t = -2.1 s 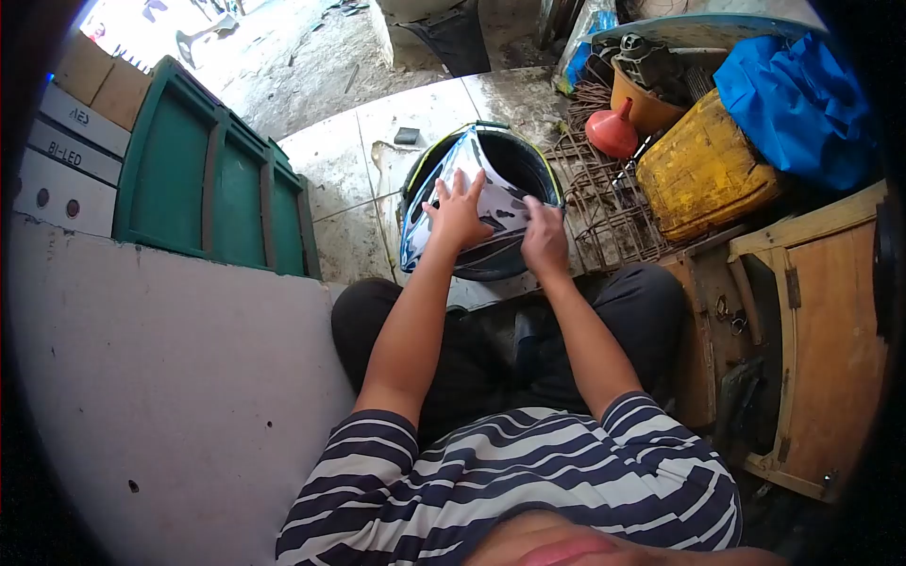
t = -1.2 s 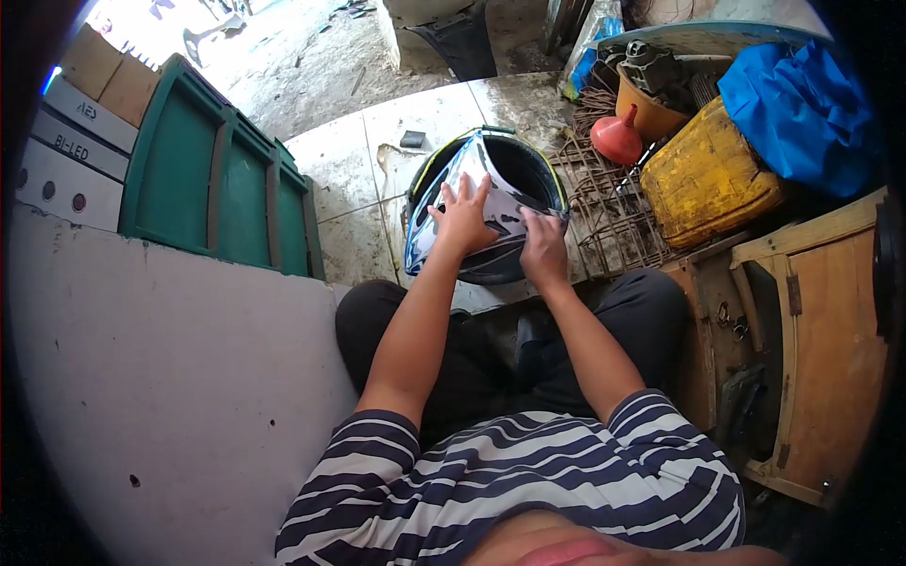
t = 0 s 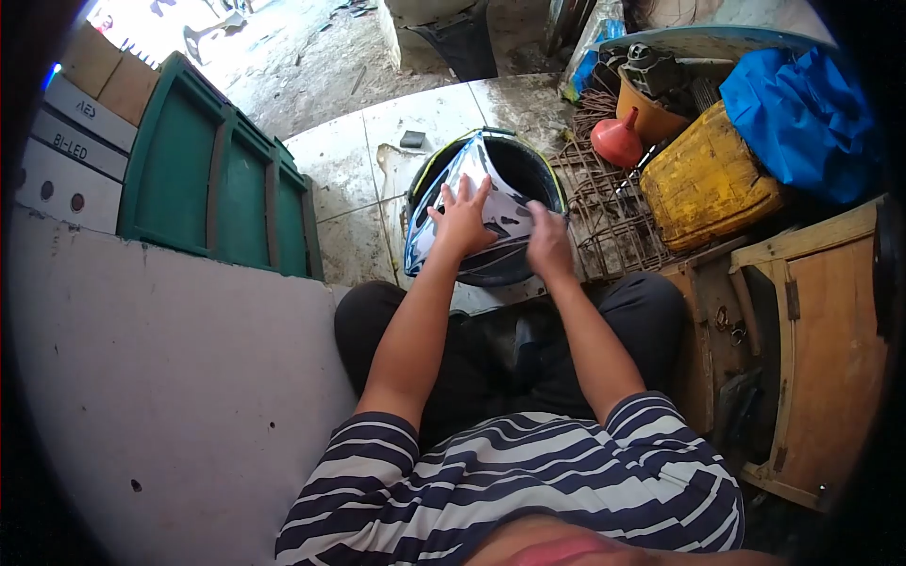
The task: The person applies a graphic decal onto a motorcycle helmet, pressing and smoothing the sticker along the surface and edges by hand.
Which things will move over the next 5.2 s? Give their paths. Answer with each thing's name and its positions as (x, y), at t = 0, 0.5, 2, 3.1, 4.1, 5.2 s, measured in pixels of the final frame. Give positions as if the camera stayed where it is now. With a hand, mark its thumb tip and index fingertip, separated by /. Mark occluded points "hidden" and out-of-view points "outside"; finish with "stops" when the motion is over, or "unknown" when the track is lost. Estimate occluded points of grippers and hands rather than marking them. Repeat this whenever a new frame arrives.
right hand: (540, 226)/(533, 203) (546, 225)/(543, 202) (529, 232)/(525, 205) (560, 216)/(563, 193) (550, 222)/(554, 193) (542, 227)/(545, 197)

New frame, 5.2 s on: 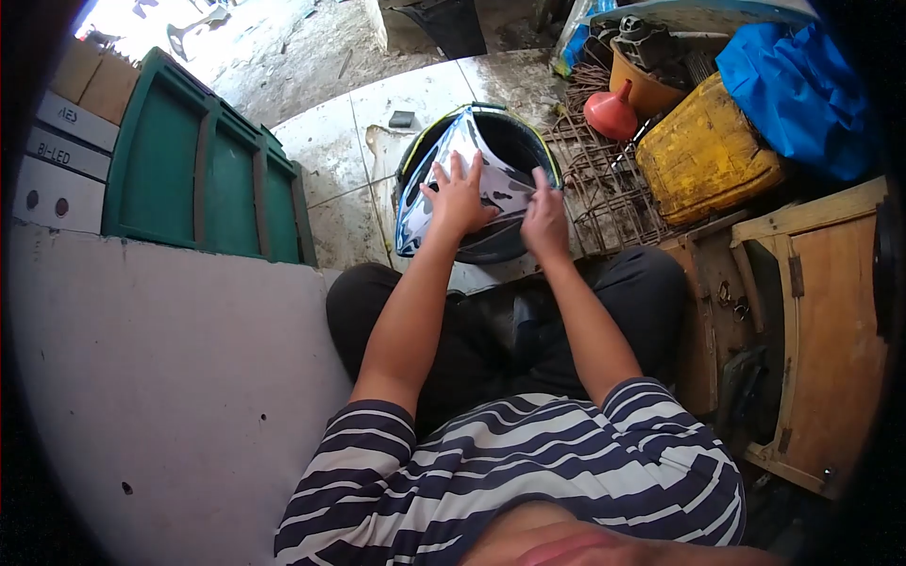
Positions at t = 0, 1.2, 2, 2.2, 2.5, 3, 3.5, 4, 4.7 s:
right hand: (536, 201)/(538, 170) (535, 201)/(533, 175) (558, 191)/(562, 170) (551, 196)/(554, 175) (556, 196)/(560, 174) (547, 200)/(549, 175) (556, 195)/(561, 173) (559, 195)/(567, 169) (550, 197)/(555, 172)

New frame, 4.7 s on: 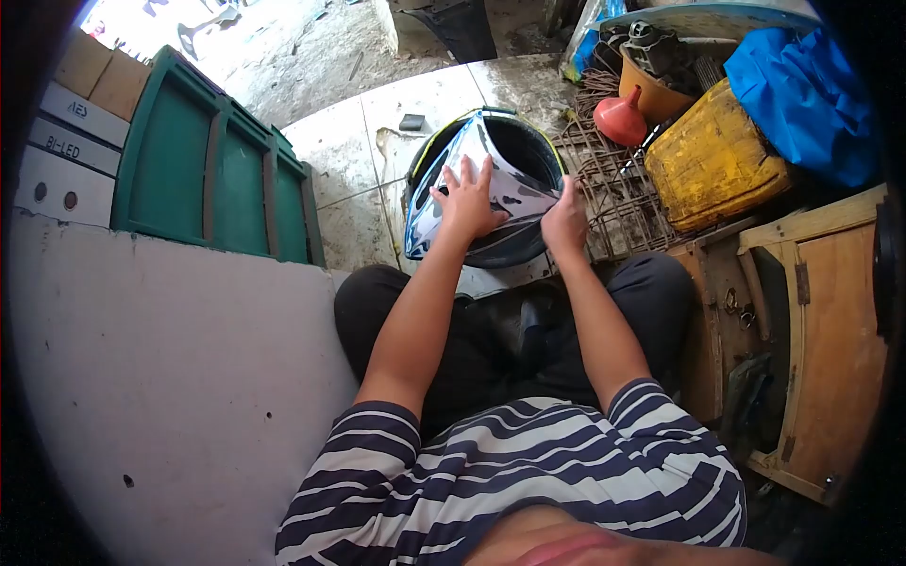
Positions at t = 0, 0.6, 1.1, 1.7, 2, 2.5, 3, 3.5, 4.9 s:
right hand: (559, 202)/(565, 177) (548, 209)/(553, 179) (546, 210)/(551, 179) (544, 210)/(544, 183) (543, 208)/(543, 183) (537, 208)/(536, 183) (553, 202)/(553, 179) (534, 212)/(530, 191) (544, 197)/(539, 180)

